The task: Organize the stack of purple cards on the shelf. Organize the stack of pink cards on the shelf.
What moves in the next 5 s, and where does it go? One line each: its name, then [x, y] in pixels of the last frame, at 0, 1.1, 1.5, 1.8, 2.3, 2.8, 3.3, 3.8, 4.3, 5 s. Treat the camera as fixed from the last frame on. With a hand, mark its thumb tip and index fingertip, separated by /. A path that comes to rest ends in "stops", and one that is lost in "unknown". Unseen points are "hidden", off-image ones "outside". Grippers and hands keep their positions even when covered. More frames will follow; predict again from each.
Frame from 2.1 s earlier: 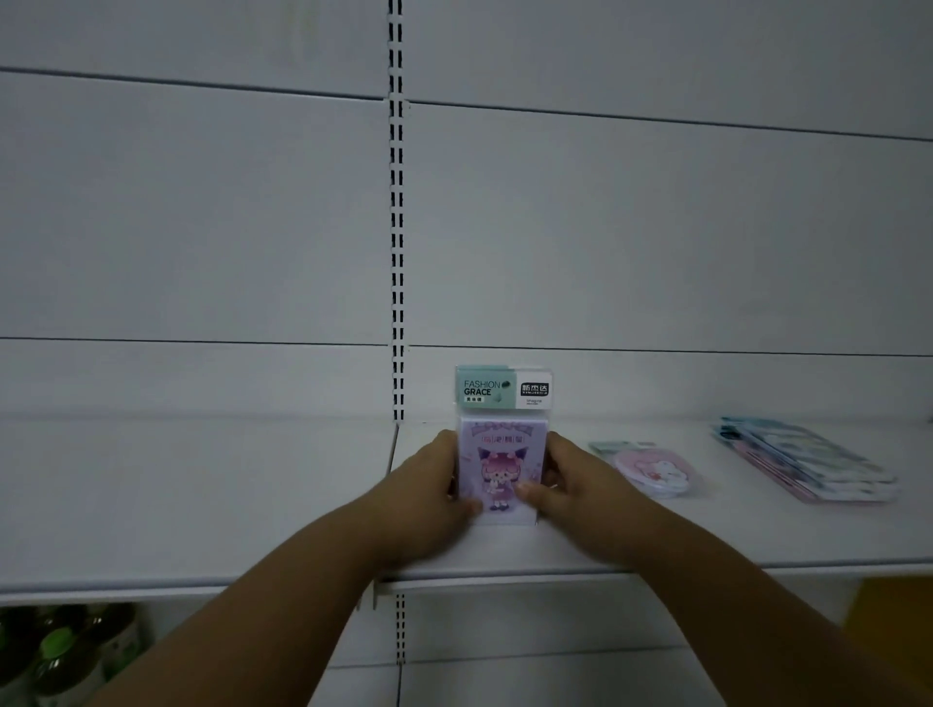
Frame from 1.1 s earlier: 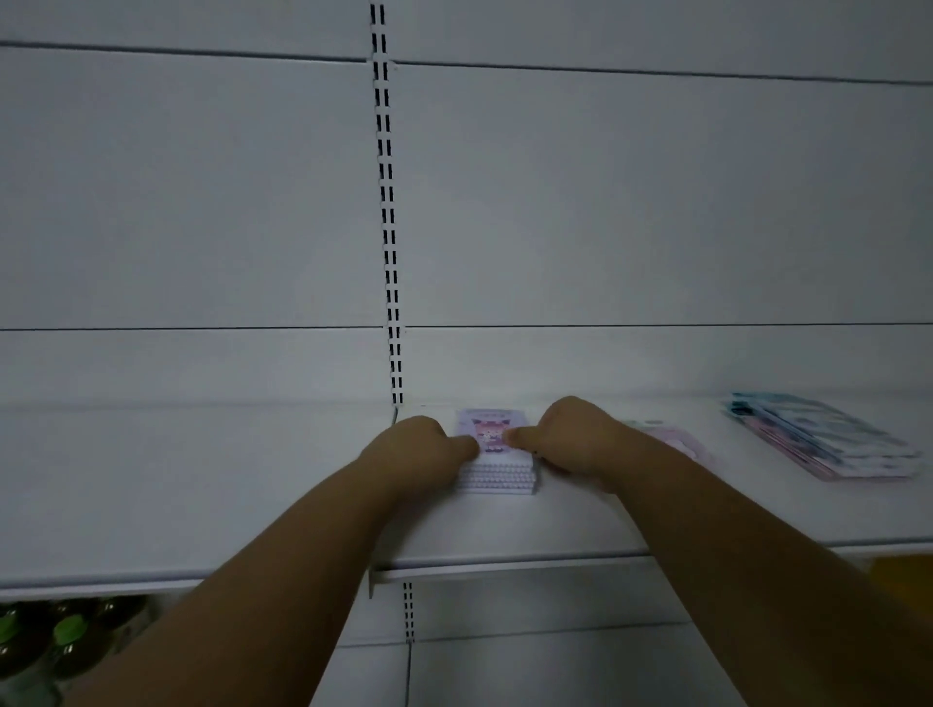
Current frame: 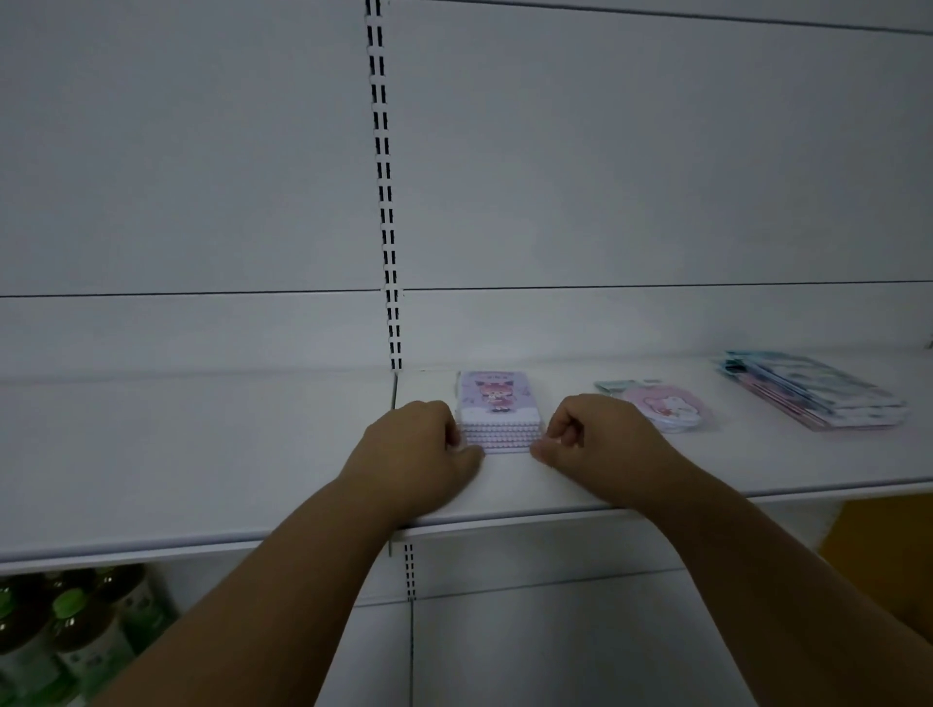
left hand: [475, 434]/[454, 440] [448, 415]/[451, 432] [462, 387]/[460, 414] [464, 389]/[460, 415] [468, 436]/[453, 445] [466, 436]/[446, 450] [656, 421]/[630, 402] [650, 421]/[629, 429] [634, 421]/[615, 429] [641, 430]/[633, 401]
right hand: [533, 438]/[552, 438] [541, 407]/[559, 435] [522, 375]/[538, 413] [517, 380]/[534, 416] [537, 434]/[547, 439] [542, 443]/[557, 443] [705, 411]/[721, 408] [706, 417]/[720, 420] [712, 429]/[729, 442] [715, 436]/[721, 422]

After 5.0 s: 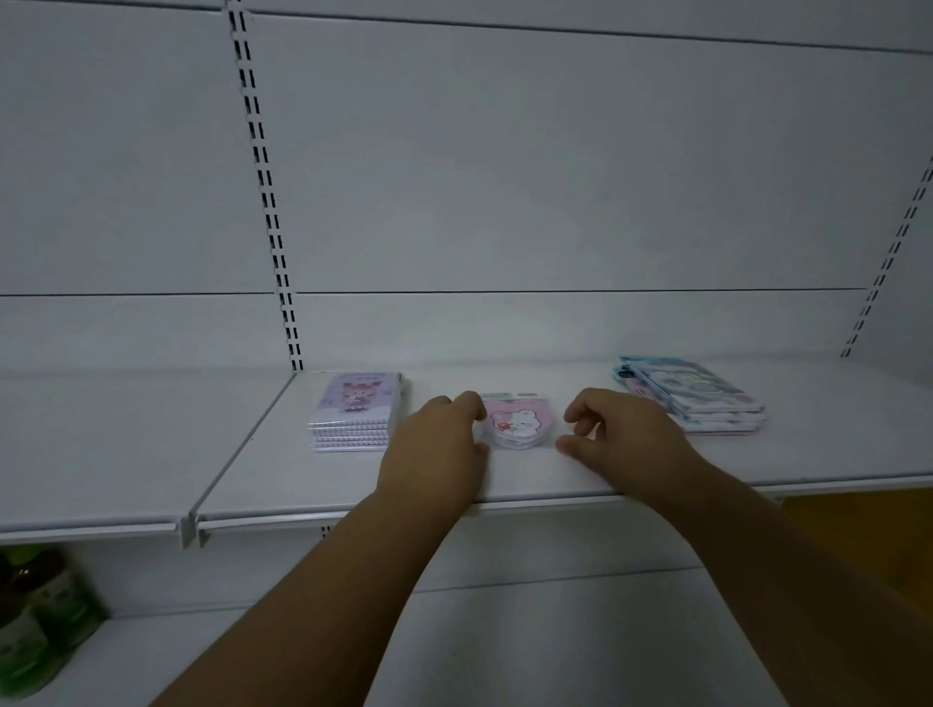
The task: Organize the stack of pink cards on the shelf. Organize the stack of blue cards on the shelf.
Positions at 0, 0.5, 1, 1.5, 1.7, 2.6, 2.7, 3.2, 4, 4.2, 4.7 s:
stack of blue card packs: [691, 394] [691, 394] [691, 394] [690, 389] [698, 357] [702, 364] [702, 369] [687, 371] [688, 396] stops
left hand: [483, 430]/[482, 403] [471, 432]/[479, 422] [634, 387]/[624, 387] [683, 388]/[641, 365] [690, 383]/[669, 341] [689, 392]/[672, 356] [686, 399]/[675, 363] [665, 394]/[646, 384] [652, 423]/[633, 433] [649, 422]/[635, 433] [651, 417]/[633, 424]
right hand: [558, 438]/[567, 425] [558, 440]/[558, 434] [716, 357]/[720, 363] [696, 379]/[709, 379] [706, 354]/[702, 346] [714, 400]/[705, 358] [718, 402]/[707, 366] [709, 380]/[712, 397] [729, 434]/[746, 434] [723, 434]/[749, 438] [726, 425]/[742, 429]

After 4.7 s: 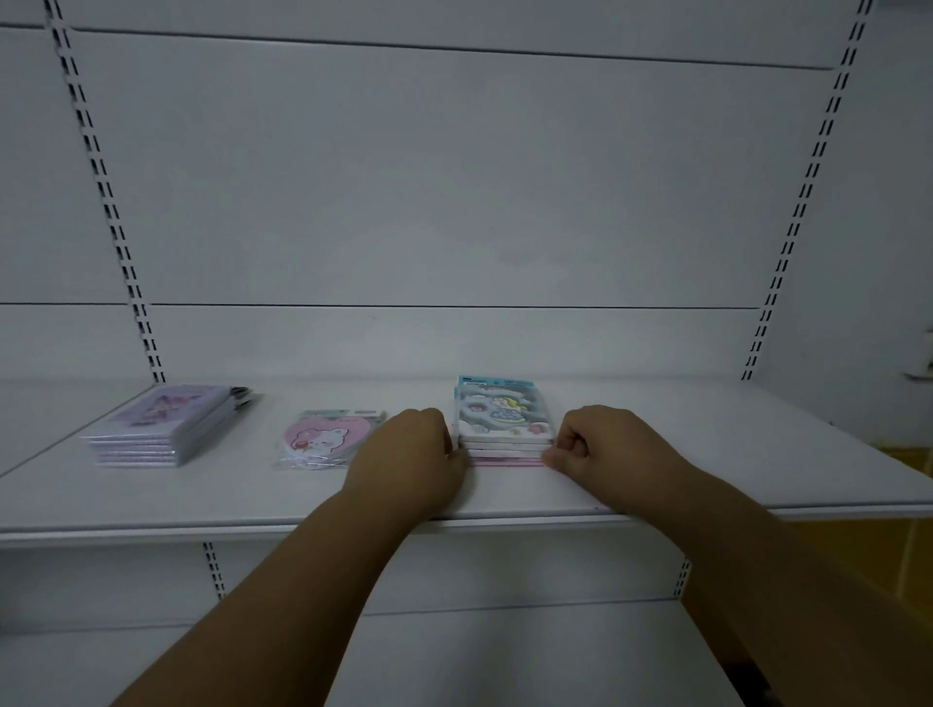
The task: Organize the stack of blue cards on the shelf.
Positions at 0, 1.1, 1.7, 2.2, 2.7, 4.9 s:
left hand: [463, 438]/[445, 445] [439, 433]/[444, 429] [456, 403]/[447, 414] [451, 433]/[446, 439] [459, 439]/[449, 443] [451, 410]/[441, 411]
right hand: [540, 449]/[562, 453] [572, 437]/[562, 444] [541, 387]/[551, 424] [547, 440]/[561, 452] [546, 447]/[560, 457] [545, 401]/[549, 423]

